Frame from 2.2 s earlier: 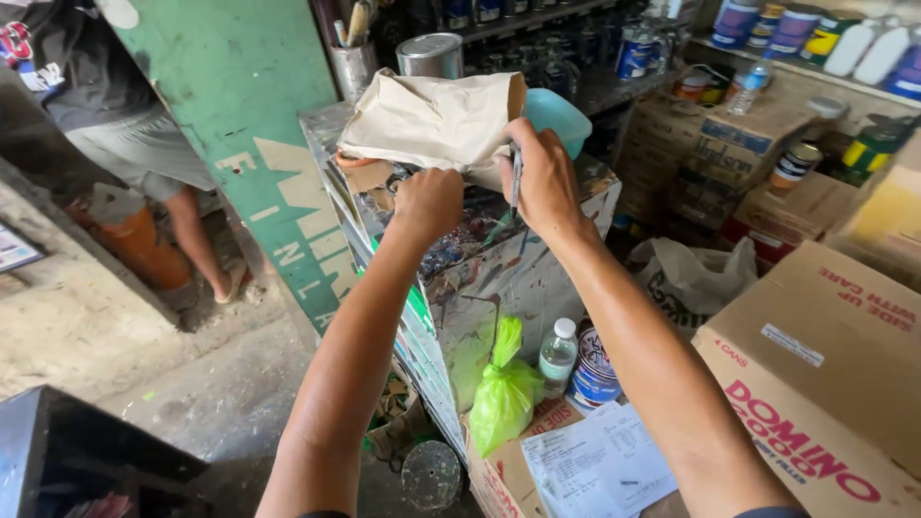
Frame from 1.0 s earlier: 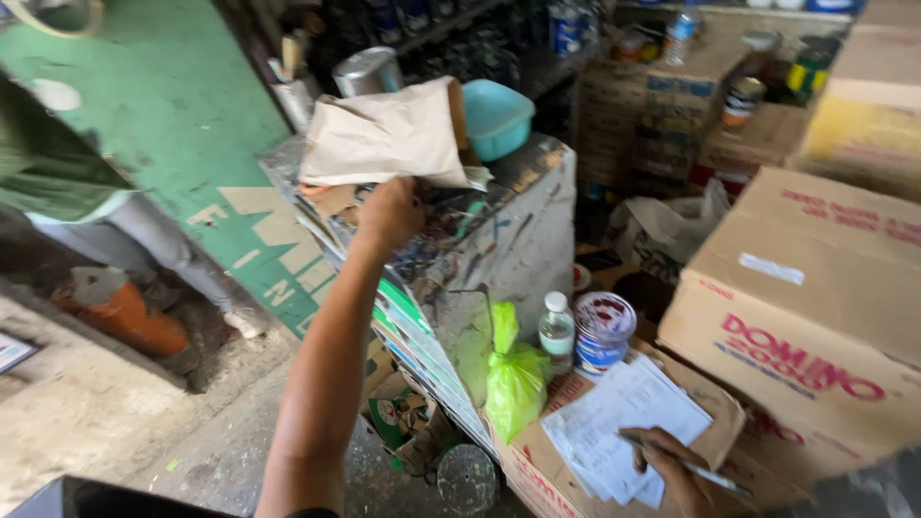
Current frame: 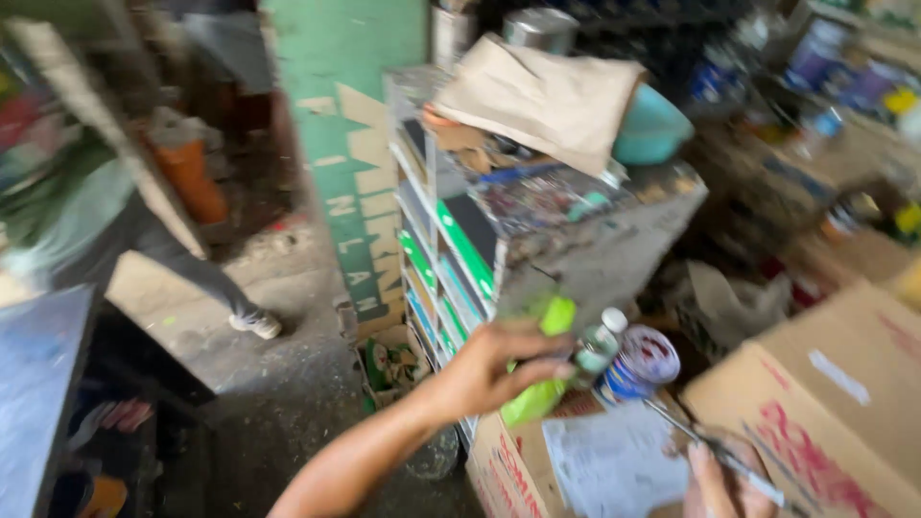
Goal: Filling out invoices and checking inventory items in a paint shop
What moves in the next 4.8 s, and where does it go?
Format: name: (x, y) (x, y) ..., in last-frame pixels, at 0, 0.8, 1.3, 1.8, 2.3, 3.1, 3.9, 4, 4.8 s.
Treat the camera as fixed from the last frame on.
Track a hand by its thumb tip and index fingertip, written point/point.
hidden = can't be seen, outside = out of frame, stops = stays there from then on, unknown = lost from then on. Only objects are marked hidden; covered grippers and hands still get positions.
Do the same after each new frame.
black and grey pen: hidden (584, 486) (567, 452) (529, 179) (558, 183) hidden hidden hidden hidden
stack of white invoices: (619, 460) (619, 460) (619, 460) (619, 460) (611, 448) (627, 471) (631, 457) (641, 459) (651, 450)
left hand: (565, 352)/(577, 334) (552, 480)/(556, 476) (533, 445)/(527, 415) (507, 189)/(499, 196) (545, 282)/(535, 269) (589, 460)/(554, 435) (587, 466)/(584, 453) (596, 467)/(589, 452) (573, 451)/(566, 439)

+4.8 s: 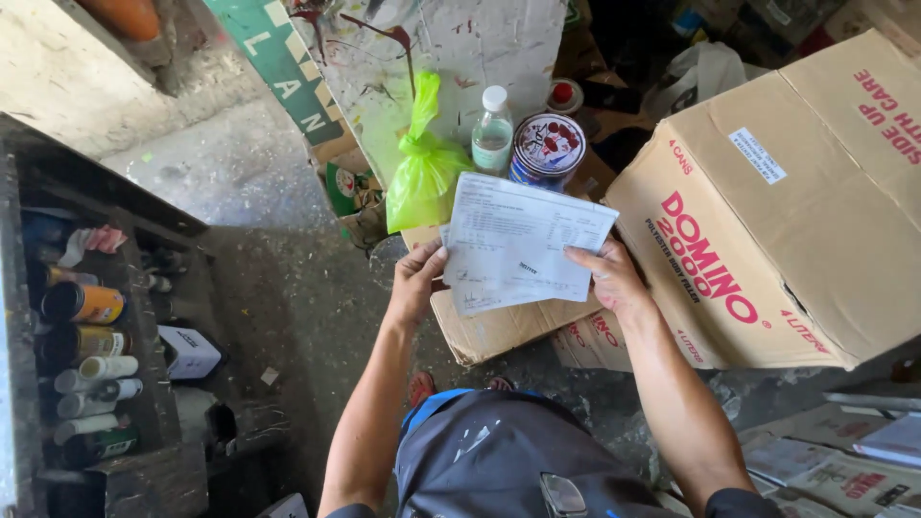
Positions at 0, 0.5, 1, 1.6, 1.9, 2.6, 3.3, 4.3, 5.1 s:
stack of white invoices: (521, 245) (514, 252) (516, 271) (493, 280) (489, 283) (525, 271) (515, 279) (529, 273) (523, 267)
left hand: (448, 249)/(450, 239) (423, 243)/(429, 248) (426, 289)/(413, 274) (435, 302)/(425, 307) (447, 300)/(430, 307) (398, 280)/(401, 275) (477, 286)/(468, 277) (430, 264)/(405, 240) (419, 279)/(413, 271)
right hand: (557, 246)/(560, 233) (563, 259)/(564, 245) (570, 259)/(580, 259) (539, 277)/(550, 265) (536, 283)/(546, 270) (571, 273)/(583, 262) (558, 281)/(569, 271) (568, 279)/(577, 257) (560, 272)/(567, 256)

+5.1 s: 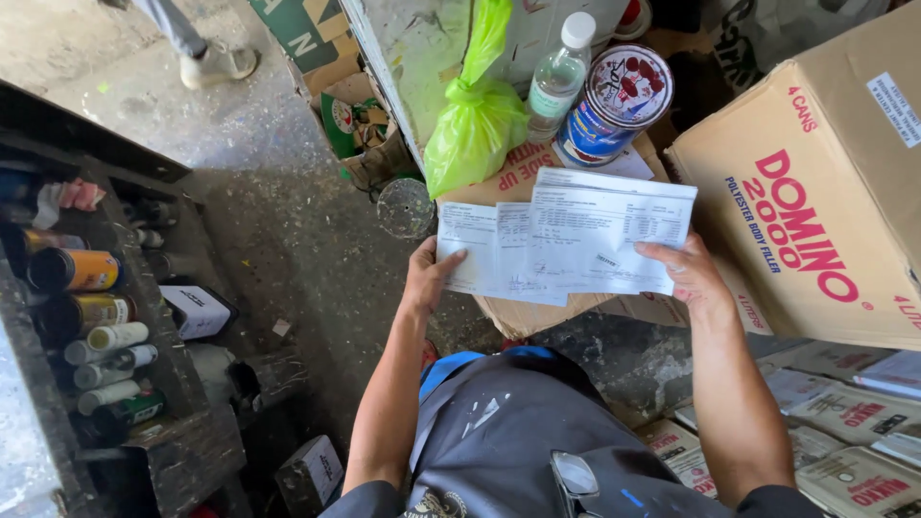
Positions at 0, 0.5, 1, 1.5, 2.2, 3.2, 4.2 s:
stack of white invoices: (583, 236) (598, 230) (613, 197) (599, 215) (586, 243) (569, 227) (569, 229)
signed white invoice with few lines: (472, 250) (407, 327) (599, 238) hidden hidden (573, 225) (622, 316)
left hand: (464, 251)/(455, 241) (362, 305)/(364, 284) (555, 249)/(550, 235) (555, 239)/(510, 182) (543, 253)/(529, 230) (520, 226)/(476, 202) (585, 295)/(581, 281)
right hand: (628, 244)/(634, 224) (632, 242)/(643, 217) (647, 250)/(642, 228) (634, 234)/(644, 214) (620, 257)/(628, 240) (640, 217)/(645, 233) (552, 105)/(586, 15)

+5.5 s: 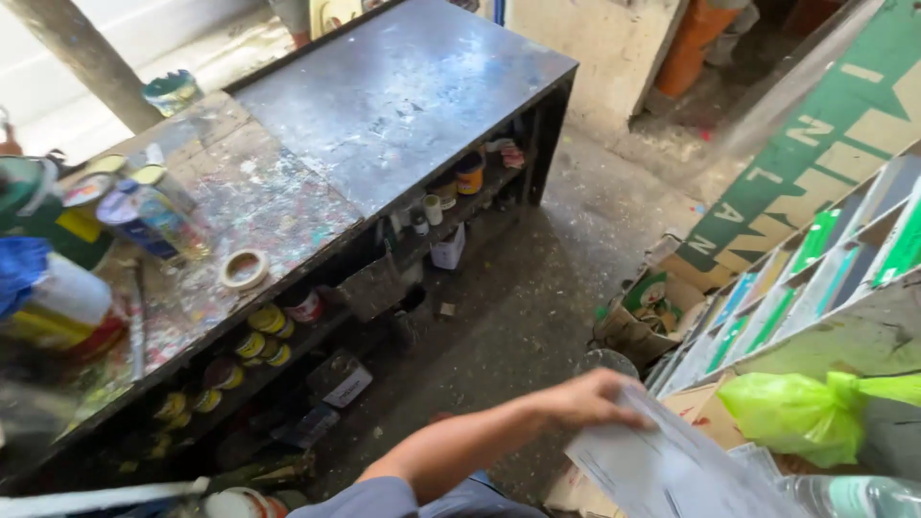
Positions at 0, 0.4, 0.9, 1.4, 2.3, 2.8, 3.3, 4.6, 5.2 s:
signed white invoice with few lines: (669, 463) (559, 293) (510, 253) (518, 262) (521, 289) (532, 277) (576, 214) (704, 39) hidden
left hand: (648, 425)/(651, 414) (538, 255)/(533, 256) (491, 233)/(496, 229) (504, 238)/(510, 237) (513, 257)/(521, 257) (525, 240)/(531, 243) (560, 186)/(561, 187) (690, 28)/(686, 30) unknown
right hand: (896, 470)/(873, 435) (609, 335)/(634, 320) (535, 268)/(547, 274) (539, 281)/(549, 289) (543, 317)/(551, 324) (558, 307)/(562, 310) (608, 231)/(609, 233) (730, 43)/(730, 48) (667, 195)/(663, 202)

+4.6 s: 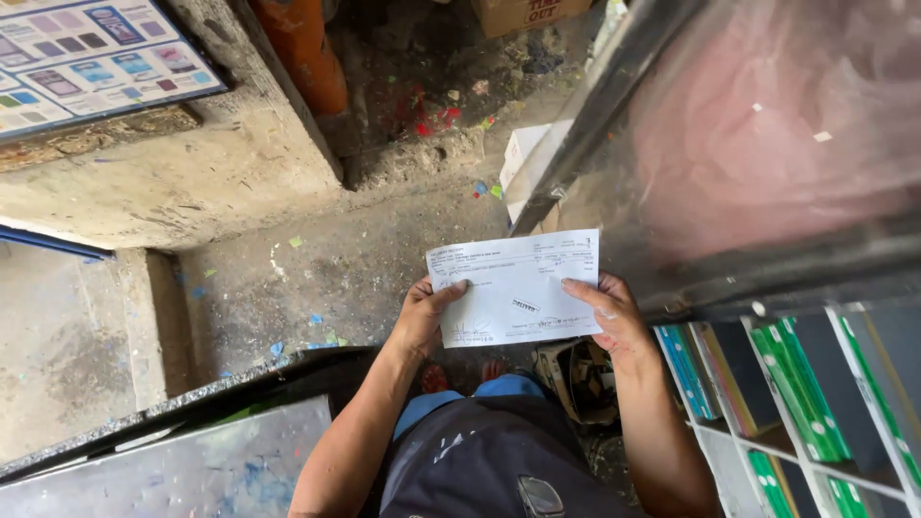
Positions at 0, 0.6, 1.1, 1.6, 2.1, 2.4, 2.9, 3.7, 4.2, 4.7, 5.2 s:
signed white invoice with few lines: (515, 288) hidden hidden (439, 325) (557, 348) (642, 451) outside outside outside outside outside
right hand: (560, 277)/(563, 277) (520, 292)/(516, 294) (465, 268)/(462, 270) (490, 276)/(489, 274) (693, 402)/(652, 371) outside outside outside outside outside outside

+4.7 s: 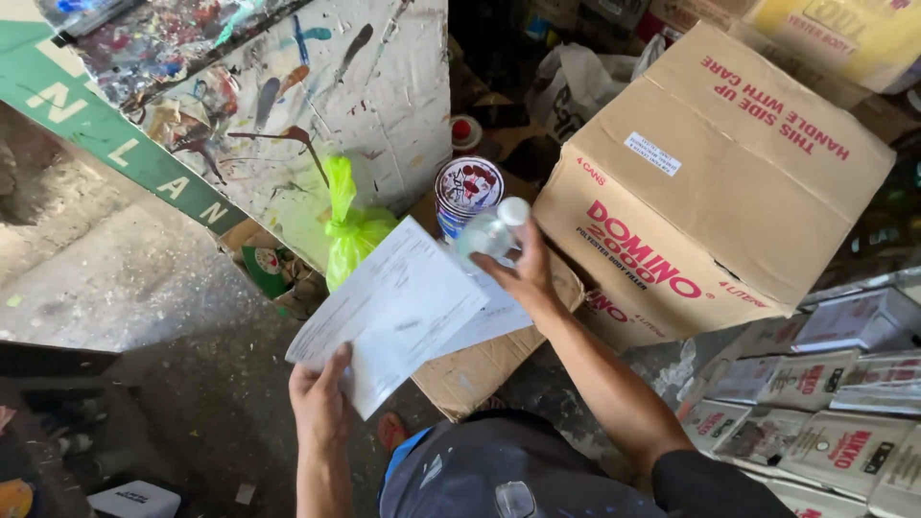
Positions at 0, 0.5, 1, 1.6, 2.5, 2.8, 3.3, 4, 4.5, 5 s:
clear plastic bottle with white cap: (486, 237) (608, 150) (486, 123) (480, 122) (486, 136) stops
stack of white invoices: (486, 317) (486, 317) (486, 317) (486, 317) (470, 302) (470, 300) (475, 299) (478, 309) (436, 325) (434, 320)
signed white invoice with few lines: (389, 314) (453, 200) (437, 205) stops
thin bunch of white invoices: hidden hidden hidden hidden hidden hidden hidden (508, 301) (537, 308) (532, 326)
left hand: (345, 344)/(342, 330) (415, 208)/(414, 197) (403, 212)/(395, 200) (391, 230)/(366, 208) (423, 315)/(395, 298) (416, 303)/(398, 295) (419, 302)/(415, 298) (409, 305)/(405, 304) (396, 312)/(396, 305) (394, 310)/(382, 295)
right hand: (478, 258)/(508, 210) (575, 179)/(652, 119) (469, 140)/(506, 82) (461, 146)/(506, 75) (510, 320)/(516, 283) (511, 324)/(518, 298) (510, 312)/(528, 273) (538, 273)/(543, 268) (580, 287)/(582, 280) (575, 301)/(575, 292)

